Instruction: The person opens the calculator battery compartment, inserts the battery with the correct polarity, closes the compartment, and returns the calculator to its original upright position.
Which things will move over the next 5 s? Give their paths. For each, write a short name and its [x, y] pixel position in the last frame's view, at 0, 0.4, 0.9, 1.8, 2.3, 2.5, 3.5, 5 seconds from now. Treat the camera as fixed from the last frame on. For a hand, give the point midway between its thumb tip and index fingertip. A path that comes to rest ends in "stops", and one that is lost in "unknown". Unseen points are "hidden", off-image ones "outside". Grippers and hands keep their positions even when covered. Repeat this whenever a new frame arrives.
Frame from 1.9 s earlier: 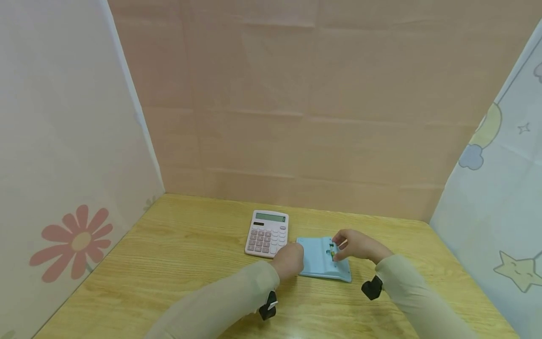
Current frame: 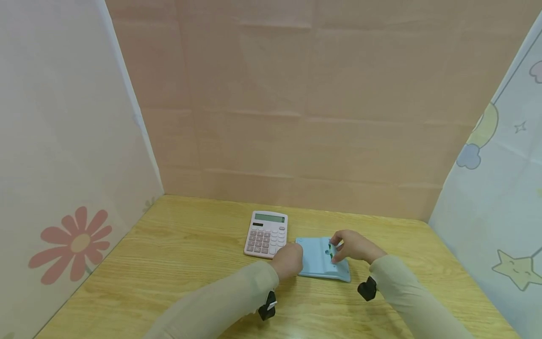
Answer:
right hand: [337, 256] [336, 256] [336, 257] [336, 250] [336, 251] [336, 250] [347, 246] [345, 249]

